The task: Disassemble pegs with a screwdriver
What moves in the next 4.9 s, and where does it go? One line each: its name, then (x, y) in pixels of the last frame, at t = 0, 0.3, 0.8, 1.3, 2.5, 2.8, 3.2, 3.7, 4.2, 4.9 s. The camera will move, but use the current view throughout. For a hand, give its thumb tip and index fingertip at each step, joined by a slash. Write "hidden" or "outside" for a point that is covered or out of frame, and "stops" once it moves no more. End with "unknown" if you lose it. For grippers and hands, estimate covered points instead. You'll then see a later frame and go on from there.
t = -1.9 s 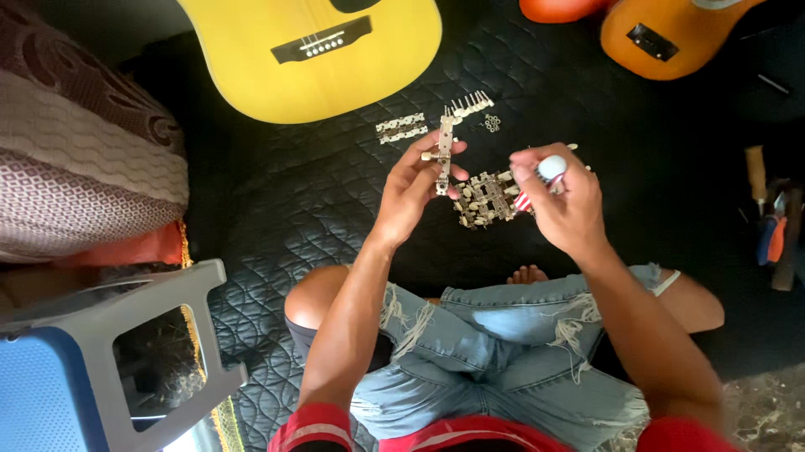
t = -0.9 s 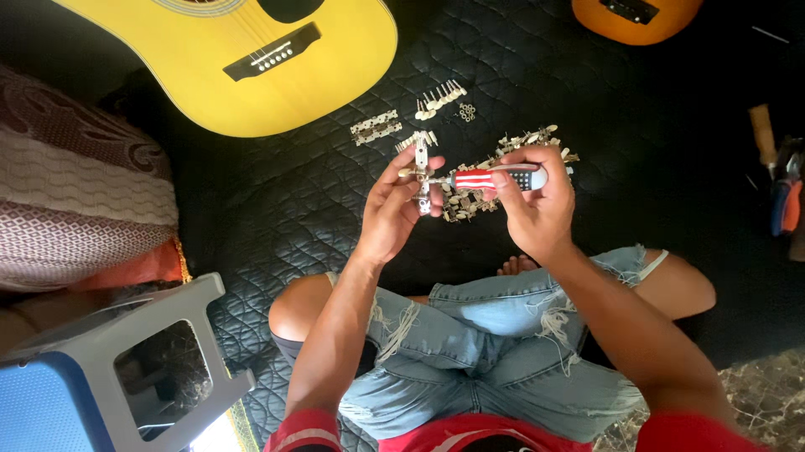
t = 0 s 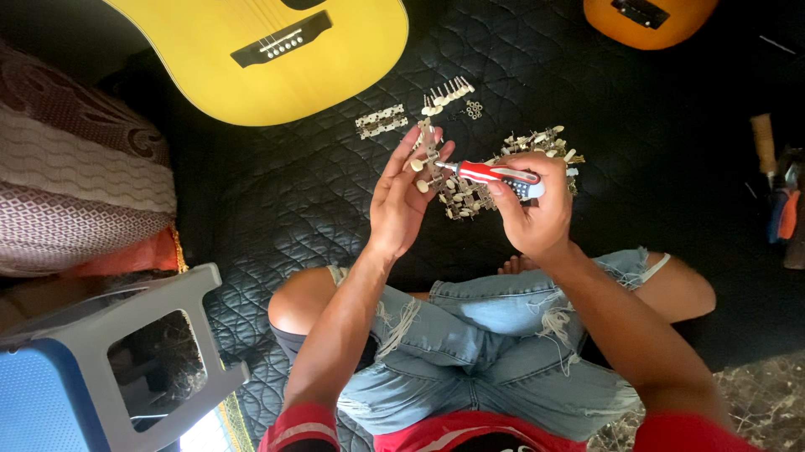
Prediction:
metal tuning peg plate: (430, 157) (428, 159) (416, 158) (416, 170) (433, 171) (436, 166) stops
tuning key with cream knob: (418, 164) (417, 169) (412, 173) (413, 187) (423, 180) stops
left hand: (414, 167)/(420, 128) (420, 173)/(387, 121) (414, 168)/(407, 135) (416, 174)/(416, 153) (430, 174)/(434, 147) (445, 181)/(441, 145) stops
right hand: (497, 183)/(515, 160) (494, 188)/(509, 165) (488, 189)/(500, 162) (491, 197)/(500, 178) (499, 190)/(505, 162) (498, 191)/(513, 160) (499, 191)/(507, 162) (497, 183)/(511, 147) (498, 194)/(508, 155) (498, 188)/(511, 149)

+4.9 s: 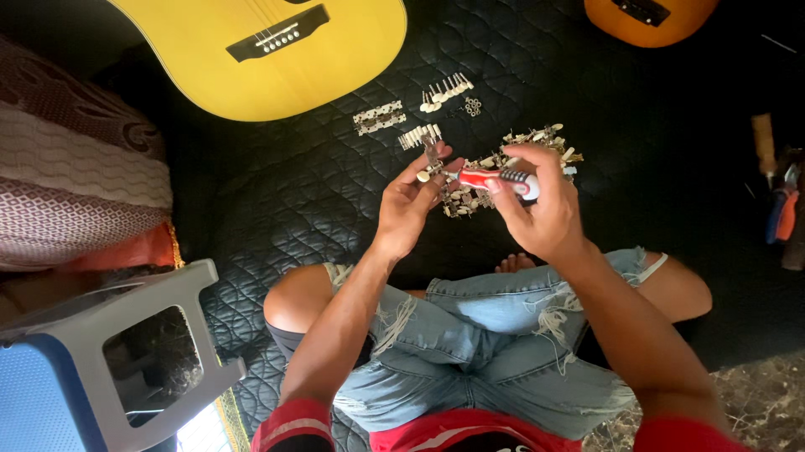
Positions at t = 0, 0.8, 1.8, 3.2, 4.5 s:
stars-and-stripes screwdriver: (492, 181) (491, 180) (488, 182) (480, 184) (500, 195)
metal tuning peg plate: (434, 162) (430, 163) (428, 164) (418, 159) (458, 179)
tuning key with cream knob: (424, 176) (420, 174) (417, 174) (409, 171) (447, 197)
left hand: (443, 177)/(442, 143) (441, 177)/(438, 142) (440, 175)/(436, 141) (430, 170)/(427, 138) (461, 199)/(462, 164)
right hand: (494, 187)/(507, 148) (489, 188)/(512, 144) (494, 193)/(510, 149) (485, 197)/(492, 168) (469, 194)/(481, 183)

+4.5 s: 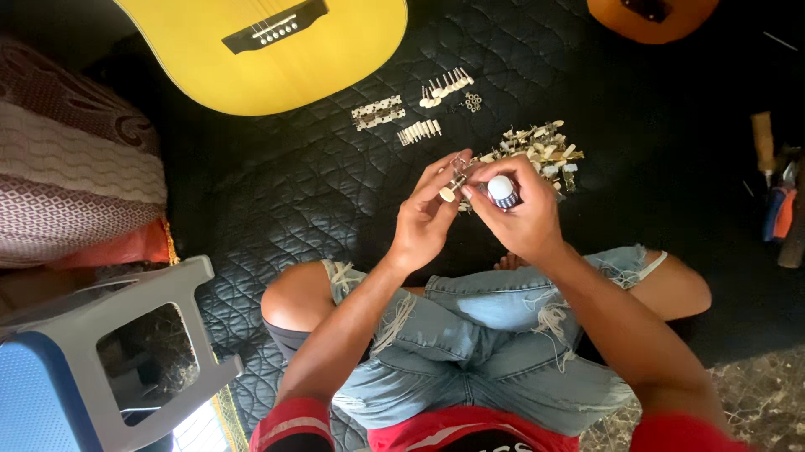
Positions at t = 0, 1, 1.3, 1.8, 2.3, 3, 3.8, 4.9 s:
stars-and-stripes screwdriver: (502, 192) (498, 188) (497, 189) (498, 187) (501, 186) (503, 186) (524, 162) (468, 94)
metal tuning peg plate: (459, 176) (457, 173) (454, 169) (455, 170) (454, 168) (455, 168) (351, 139) (306, 128)
tuning key with cream knob: (448, 193) (448, 192) (445, 191) (446, 190) (445, 190) (444, 188) (343, 157) (297, 143)
left hand: (462, 196)/(464, 160) (465, 196)/(468, 158) (462, 196)/(466, 157) (461, 194)/(466, 159) (464, 193)/(464, 158) (461, 190)/(464, 156) (361, 150)/(349, 115) (305, 133)/(300, 102)
right hand: (470, 191)/(483, 180) (472, 188)/(484, 175) (471, 189)/(482, 175) (470, 187)/(486, 177) (468, 186)/(483, 174) (470, 184)/(486, 174) (492, 164)/(506, 156) (458, 106)/(469, 91)

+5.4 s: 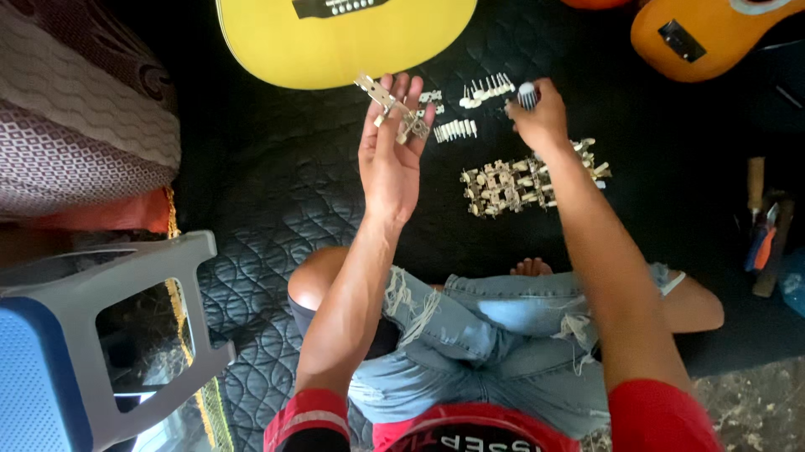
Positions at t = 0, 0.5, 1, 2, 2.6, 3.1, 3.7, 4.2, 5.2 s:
stars-and-stripes screwdriver: (527, 97) (552, 157) (546, 175) (559, 92) (531, 95) (534, 93) (572, 168) (565, 175) (559, 177)
metal tuning peg plate: (392, 107) (456, 129) (497, 154) (406, 109) (395, 103) (400, 105) (461, 132) (497, 171) (493, 177)
tuning key with cream knob: (380, 119) (443, 141) (483, 165) (392, 121) (383, 116) (388, 118) (445, 141) (481, 168) hidden
small metal gear: (419, 127) hidden hidden (534, 108) (518, 111) hidden hidden hidden hidden
left hand: (394, 111)/(389, 79) (454, 137)/(458, 102) (497, 166)/(504, 132) (401, 120)/(404, 87) (391, 112)/(394, 81) (396, 114)/(399, 83) (454, 143)/(464, 105) (493, 173)/(509, 142) (493, 179)/(507, 150)
right hand: (512, 102)/(523, 98) (520, 159)/(528, 144) (516, 173)/(526, 159) (534, 107)/(542, 93) (521, 106)/(524, 98) (521, 102)/(525, 93) (535, 180)/(537, 163) (537, 183)/(538, 167) (520, 194)/(531, 170)

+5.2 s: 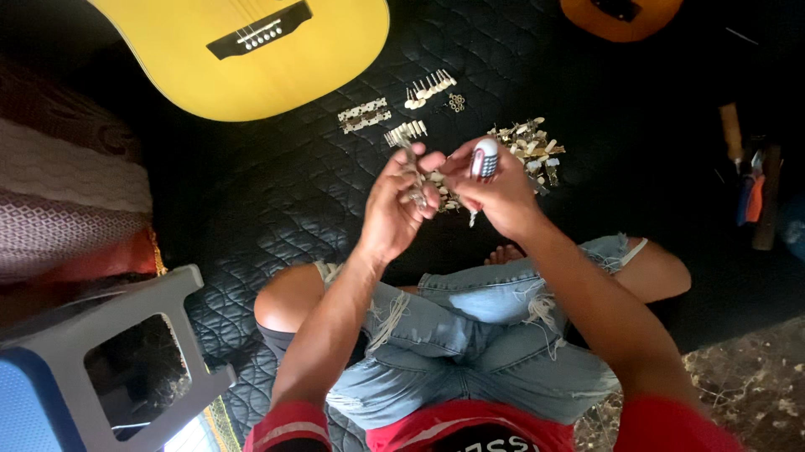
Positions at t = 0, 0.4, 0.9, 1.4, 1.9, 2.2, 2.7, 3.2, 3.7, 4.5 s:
stars-and-stripes screwdriver: (482, 163) (498, 144) (447, 116) (419, 108) (439, 121) (478, 160) (494, 177) (484, 184) (494, 179) (493, 180)
metal tuning peg plate: (414, 175) (337, 142) (313, 136) (311, 133) (324, 132) (368, 140) (432, 169) (443, 168) (447, 156) (452, 156)
white string roller post: hidden (453, 148) (425, 135) (425, 130) stops
tuning key with cream knob: hidden hidden hidden hidden hidden hidden (422, 179) hidden hidden (441, 173)
left hand: (413, 176)/(424, 146) (338, 152)/(334, 124) (314, 143)/(305, 116) (312, 136)/(307, 113) (323, 138)/(319, 114) (363, 149)/(367, 118) (415, 176)/(434, 136) (430, 177)/(443, 137) (439, 174)/(441, 153) (451, 175)/(446, 162)
right hand: (446, 186)/(454, 161) (463, 148)/(477, 135) (424, 133)/(432, 118) (414, 114)/(421, 112) (421, 138)/(423, 124) (455, 180)/(450, 160) (463, 184)/(466, 168) (449, 200)/(460, 171) (460, 190)/(471, 166) (457, 187)/(468, 164)

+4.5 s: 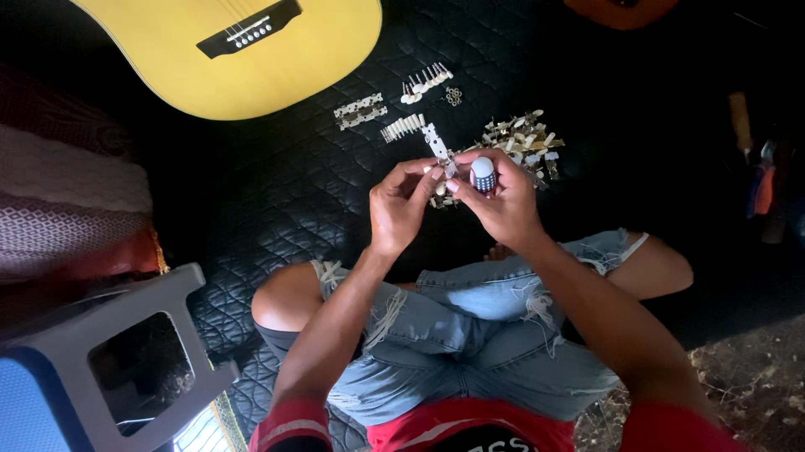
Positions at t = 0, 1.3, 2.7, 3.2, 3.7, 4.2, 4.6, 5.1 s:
stars-and-stripes screwdriver: (483, 176) (482, 175) (486, 47) (460, 50) (464, 74) (484, 158) (480, 170) (500, 162)
metal tuning peg plate: (441, 152) (428, 170) (274, 126) (278, 120) (292, 118) (384, 144) (418, 161) (425, 160)
tuning key with cream knob: (431, 169) (449, 178) (462, 68) (452, 68) stops
left hand: (441, 172)/(436, 159) (445, 176)/(447, 176) (276, 127)/(283, 112) (286, 122)/(292, 111) (302, 120)/(310, 121) (388, 142)/(394, 146) (434, 170)/(435, 162) (443, 172)/(452, 168)
right hand: (446, 184)/(457, 160) (451, 179)/(458, 162) (467, 55)/(472, 42) (452, 62)/(455, 44) (446, 84)/(450, 70) (449, 170)/(451, 151) (445, 185)/(452, 161) (458, 174)/(470, 152)

